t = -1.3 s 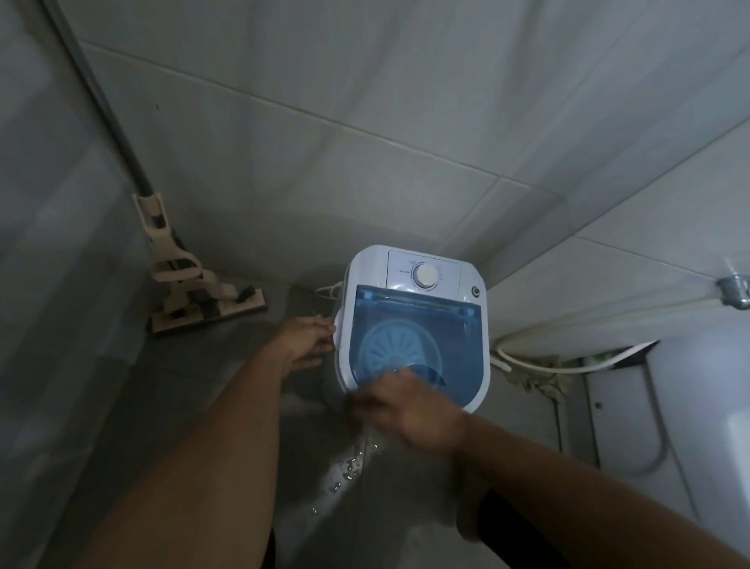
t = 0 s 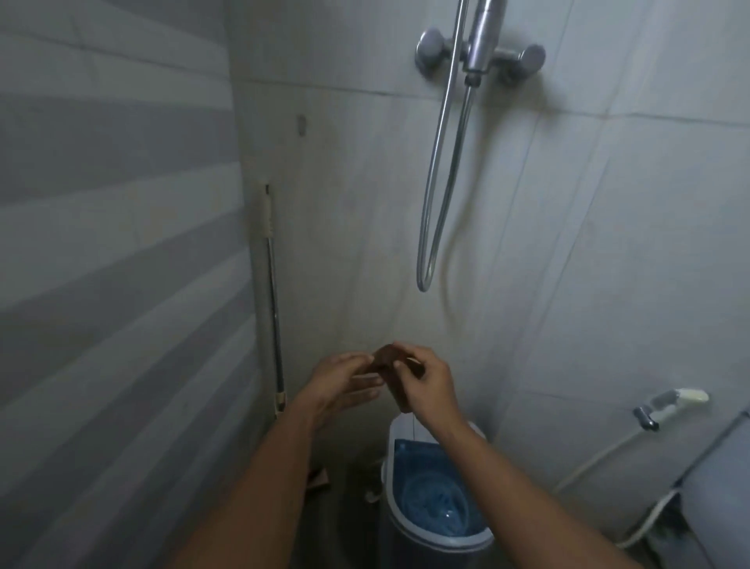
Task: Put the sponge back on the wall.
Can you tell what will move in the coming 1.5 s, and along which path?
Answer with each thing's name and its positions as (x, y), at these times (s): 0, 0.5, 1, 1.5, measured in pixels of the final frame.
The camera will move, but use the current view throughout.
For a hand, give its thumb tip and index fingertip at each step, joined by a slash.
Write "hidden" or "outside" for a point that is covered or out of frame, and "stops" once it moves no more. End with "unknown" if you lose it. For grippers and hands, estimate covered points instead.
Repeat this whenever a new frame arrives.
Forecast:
brown sponge cloth: (394, 372) (353, 279) (318, 226) (293, 169)
left hand: (372, 360)/(377, 362) (322, 254)/(327, 258) (288, 196)/(301, 205) (284, 132)/(284, 138)
right hand: (398, 363)/(392, 345) (348, 259)/(334, 239) (326, 187)/(323, 179) (299, 144)/(306, 151)

